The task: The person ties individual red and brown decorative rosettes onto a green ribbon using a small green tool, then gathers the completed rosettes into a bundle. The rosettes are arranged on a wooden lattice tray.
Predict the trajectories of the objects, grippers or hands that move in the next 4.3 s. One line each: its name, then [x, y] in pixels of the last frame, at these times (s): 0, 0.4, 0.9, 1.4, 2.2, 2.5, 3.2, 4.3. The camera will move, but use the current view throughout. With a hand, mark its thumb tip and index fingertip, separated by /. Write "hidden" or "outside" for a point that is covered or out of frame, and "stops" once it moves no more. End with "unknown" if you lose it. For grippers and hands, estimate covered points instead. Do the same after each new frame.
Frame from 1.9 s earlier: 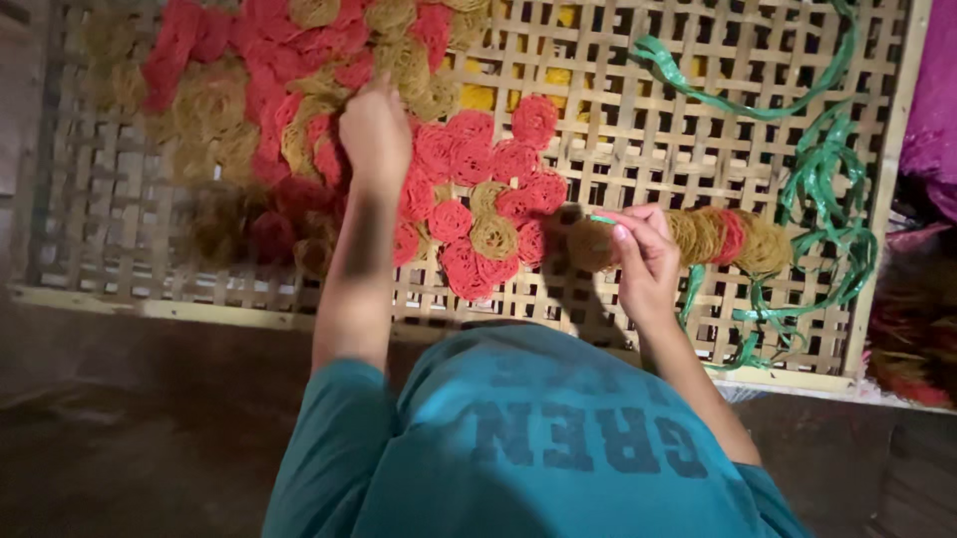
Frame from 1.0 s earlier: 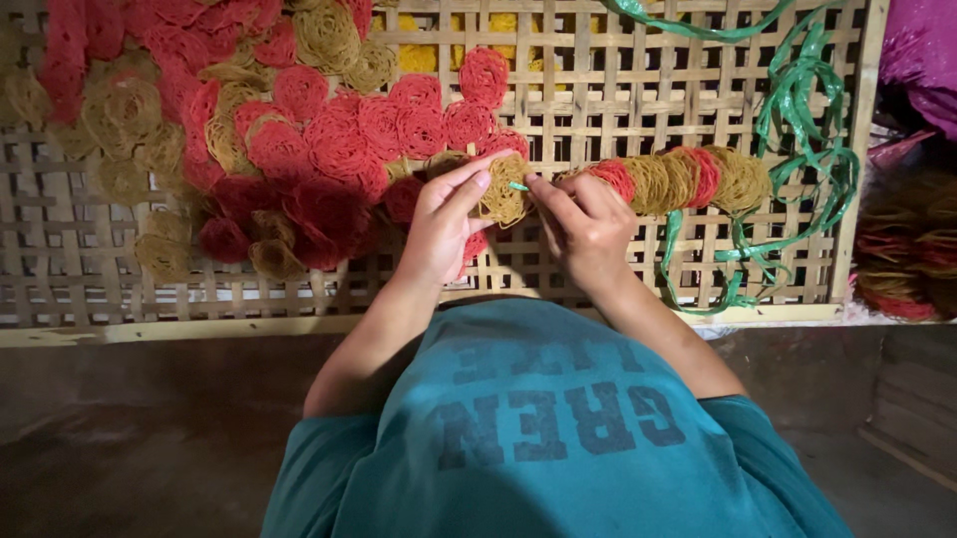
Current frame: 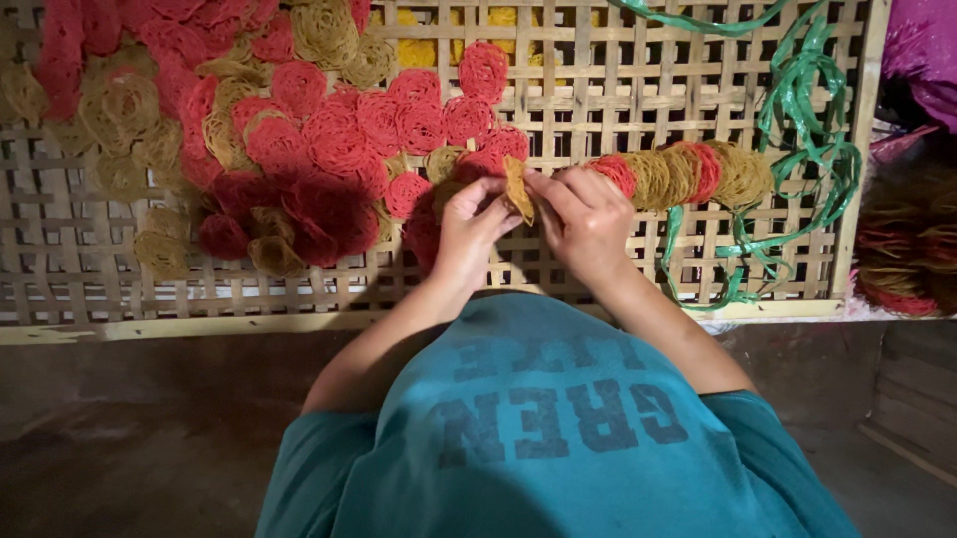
brown rosette: [517, 190] [560, 207] [548, 206] hidden hidden hidden hidden hidden
brown rosette: hidden hidden hidden [444, 200] [490, 195] [497, 194] [522, 207] hidden
left hand: [510, 193]/[515, 186] [512, 167]/[509, 163] [497, 214]/[490, 163] [468, 198]/[459, 172] [480, 185]/[492, 164] [491, 185]/[503, 161] [513, 212]/[514, 204] [375, 151]/[377, 128]
right hand: [530, 192]/[530, 174] [571, 214]/[562, 194] [564, 184]/[550, 188] [521, 203]/[521, 194] [527, 210]/[529, 199] [519, 213]/[521, 204] [533, 212]/[539, 193] [549, 205]/[549, 193]

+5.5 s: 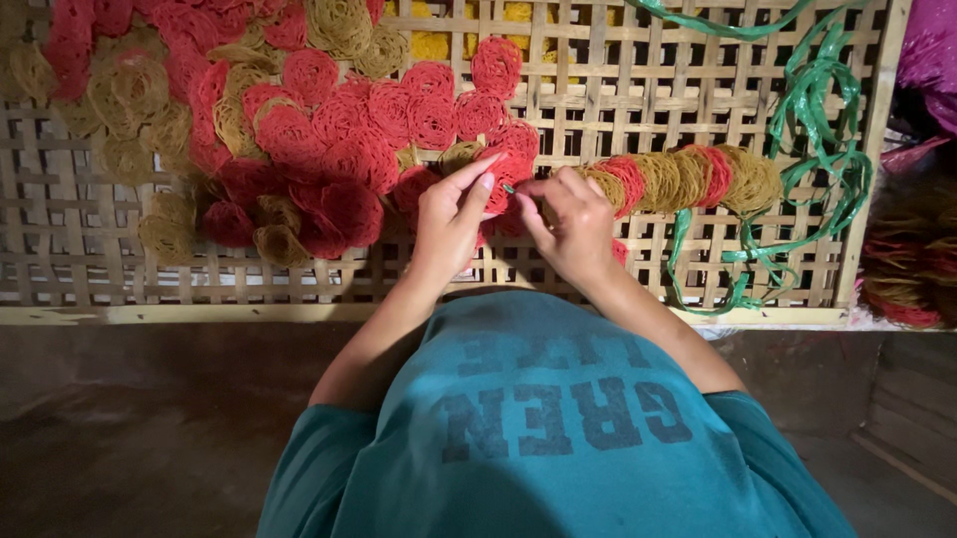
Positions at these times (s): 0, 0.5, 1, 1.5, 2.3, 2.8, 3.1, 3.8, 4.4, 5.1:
red rosette: [498, 188] [510, 185] [525, 205] [560, 212] [557, 196] hidden hidden hidden hidden hidden
left hand: [490, 177]/[500, 155] [491, 201]/[508, 167] [514, 191]/[519, 184] [561, 195]/[562, 184] [490, 209]/[512, 200] [486, 206]/[500, 188] [492, 209]/[502, 191] [495, 208]/[505, 188] [502, 211]/[512, 187] [512, 209]/[519, 200]
right hand: [521, 196]/[526, 192] [521, 198]/[531, 196] [539, 215]/[536, 196] [578, 199]/[571, 201] [575, 196]/[575, 194] [536, 206]/[544, 206] stops

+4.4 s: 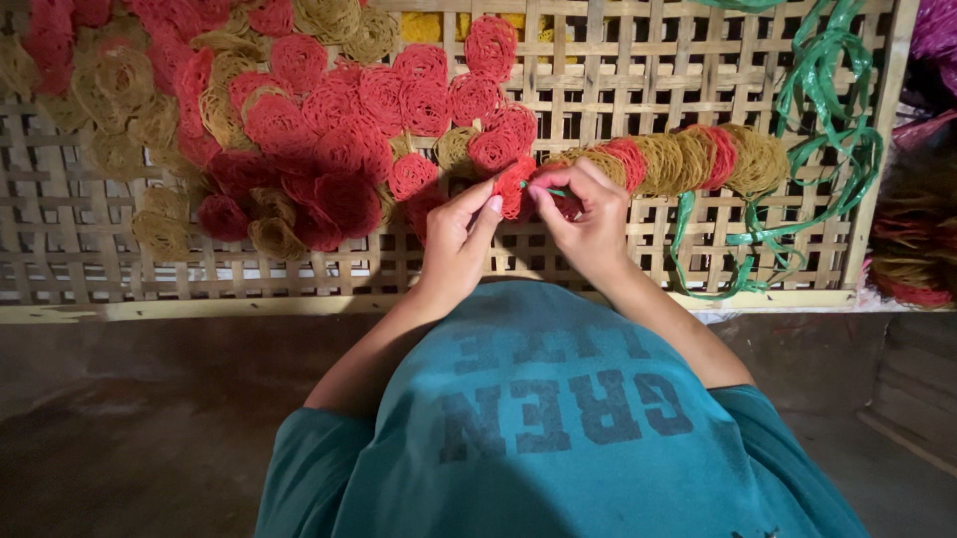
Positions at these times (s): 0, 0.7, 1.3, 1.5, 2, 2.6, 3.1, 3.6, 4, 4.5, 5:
green ribbon strung with red and brown rosettes: [691, 160] [690, 156] [688, 160] [698, 161] [692, 162] [693, 160] [691, 160] [687, 158] [689, 159] [673, 170] [688, 162]
red rosette: [426, 106] [426, 106] [426, 106] [420, 95] [496, 174] [505, 174] [504, 174] [506, 175] [504, 174] hidden hidden
left hand: [499, 197]/[509, 171] [511, 195]/[518, 185] [426, 120]/[403, 70] [436, 99]/[421, 73] [484, 164]/[499, 140] [500, 168]/[511, 144] [500, 167]/[512, 141] [500, 170]/[512, 147] [496, 171]/[510, 143] [324, 111]/[270, 58] [311, 108]/[296, 97]

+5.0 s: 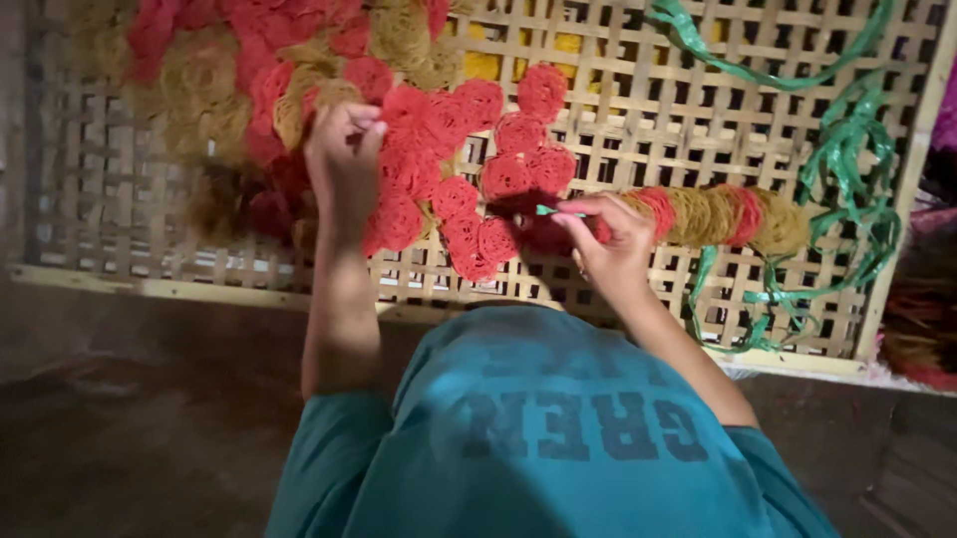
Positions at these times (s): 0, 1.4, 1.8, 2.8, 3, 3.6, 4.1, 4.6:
red rosette: [401, 114] [549, 198] [542, 192] [558, 200] [569, 211] [586, 221] [579, 230] [588, 228]
left hand: [381, 125]/[371, 114] [538, 203]/[540, 176] [546, 200]/[550, 177] [549, 218]/[566, 189] [541, 221]/[575, 196] [557, 224]/[560, 222] [539, 188]/[558, 174] [396, 89]/[343, 63]
right hand: [561, 217]/[564, 208] [577, 207]/[579, 199] [577, 209]/[579, 204] [570, 208]/[584, 207] [576, 211]/[593, 216] [613, 220]/[614, 203] [614, 220]/[595, 223] [593, 227]/[590, 221]

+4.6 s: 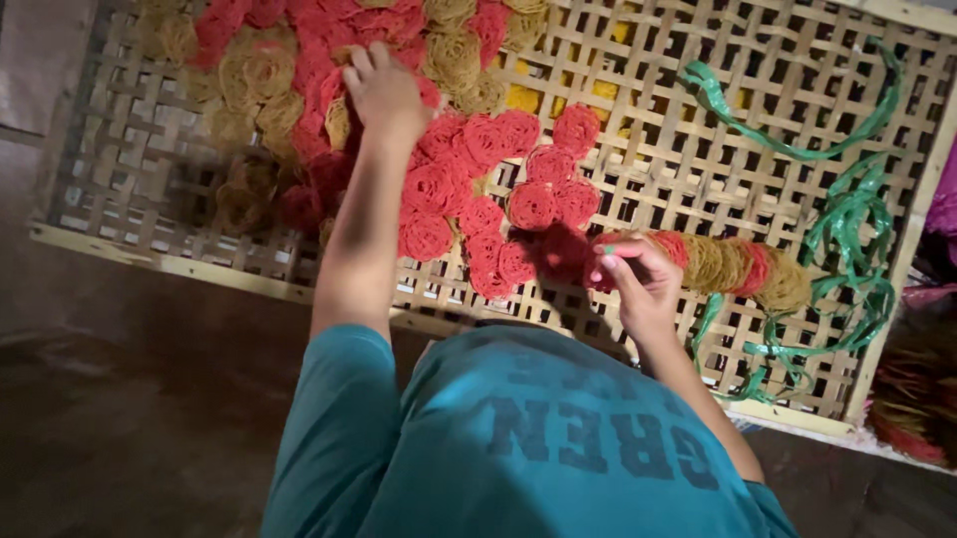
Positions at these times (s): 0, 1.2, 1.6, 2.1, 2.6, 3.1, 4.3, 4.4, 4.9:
red rosette: hidden [558, 222] [563, 225] [560, 221] [542, 303] stops
red rosette: hidden hidden hidden hidden hidden hidden [515, 155] [509, 169] [557, 218]
left hand: [434, 112]/[389, 83] [550, 221]/[553, 205] [558, 231]/[565, 210] [562, 225]/[563, 192] [560, 235]/[574, 222] [568, 240]/[574, 249] [502, 150]/[494, 154] [499, 161]/[489, 161] [545, 211]/[535, 208]
right hand: [606, 259]/[603, 253] [581, 236]/[589, 228] [579, 241]/[585, 230] [581, 242]/[585, 232] [590, 243]/[595, 238] [587, 253]/[590, 243] [583, 236]/[586, 226] stops

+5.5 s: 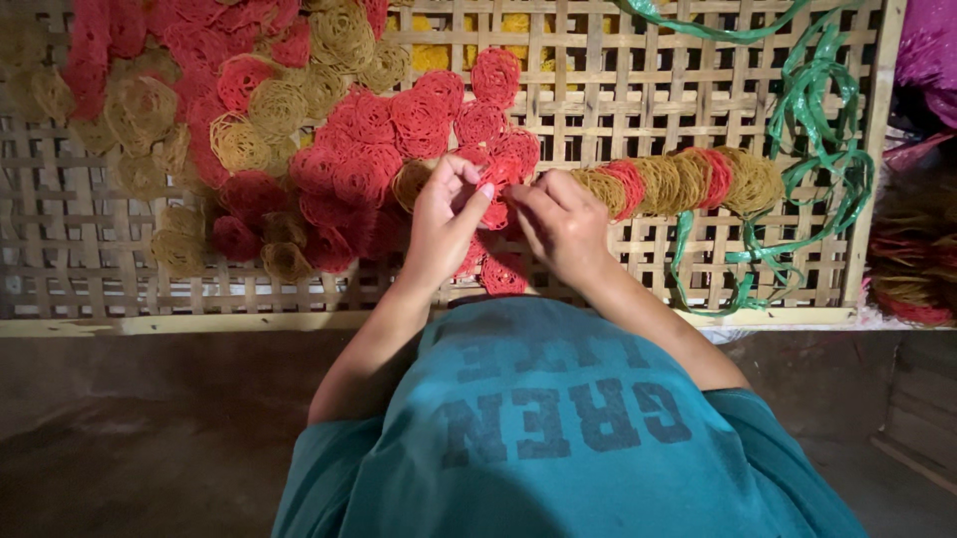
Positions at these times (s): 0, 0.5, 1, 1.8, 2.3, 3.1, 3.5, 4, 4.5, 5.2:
green ribbon strung with red and brown rosettes: [685, 181] [685, 179] [695, 177] [682, 176] [673, 174] [676, 178] [674, 176] [677, 179] [673, 173] [653, 180]
red rosette: [496, 188] [508, 190] [533, 213] [553, 200] hidden hidden hidden hidden hidden hidden
brown rosette: [413, 184] [413, 184] [413, 184] [413, 184] [446, 183] [483, 194] [488, 196] [495, 199] [501, 195] [527, 215]
left hand: [490, 187]/[475, 184] [482, 202]/[492, 182] [509, 210]/[510, 208] [445, 199]/[418, 140] [425, 165]/[441, 142] [474, 181]/[489, 154] [477, 182]/[492, 155] [480, 186]/[501, 158] [486, 199]/[501, 163] [531, 191]/[529, 179]
right hand: [515, 203]/[514, 192] [519, 198]/[521, 194] [555, 216]/[553, 203] [604, 181]/[602, 182] [520, 199]/[520, 193] [504, 207]/[504, 197] [513, 214]/[505, 192] [510, 201]/[509, 191] [523, 201]/[507, 173] [590, 214]/[574, 158]

